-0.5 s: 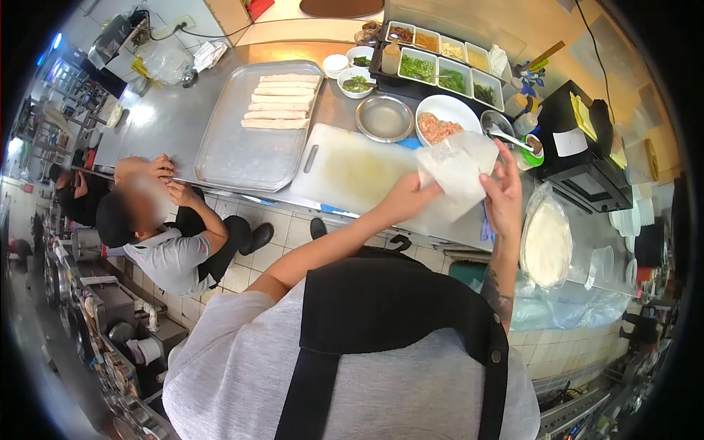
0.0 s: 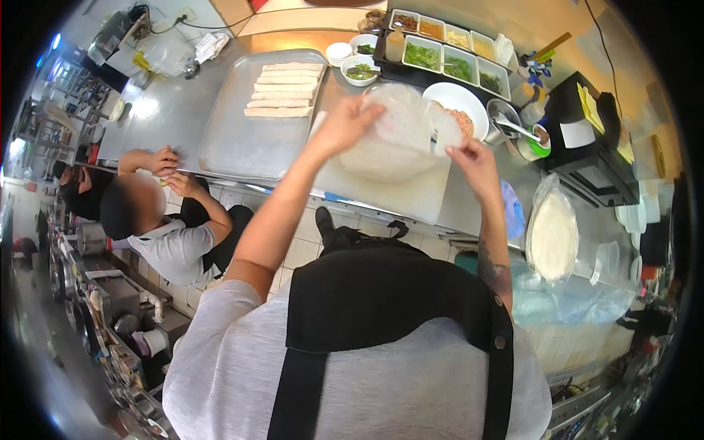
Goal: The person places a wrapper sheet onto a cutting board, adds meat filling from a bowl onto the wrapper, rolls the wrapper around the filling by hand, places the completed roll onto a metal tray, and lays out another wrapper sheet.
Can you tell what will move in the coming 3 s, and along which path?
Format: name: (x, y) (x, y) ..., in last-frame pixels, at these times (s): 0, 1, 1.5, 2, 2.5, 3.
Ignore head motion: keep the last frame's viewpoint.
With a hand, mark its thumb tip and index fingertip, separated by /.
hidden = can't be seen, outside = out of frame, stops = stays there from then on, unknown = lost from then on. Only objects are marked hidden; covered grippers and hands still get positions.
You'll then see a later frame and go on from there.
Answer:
thin round white wrapper sheet: (396, 134) (385, 171) (379, 169) (384, 171) (384, 169) (376, 172)
left hand: (382, 110)/(385, 117) (345, 168)/(340, 164) (341, 168)/(338, 150) (344, 175)/(348, 161) (344, 175)/(346, 163) (336, 178)/(334, 156)
right hand: (449, 151)/(449, 147) (421, 179)/(429, 174) (402, 148)/(406, 135) (362, 152)/(368, 139) (397, 198)/(426, 175) (373, 145)/(377, 128)

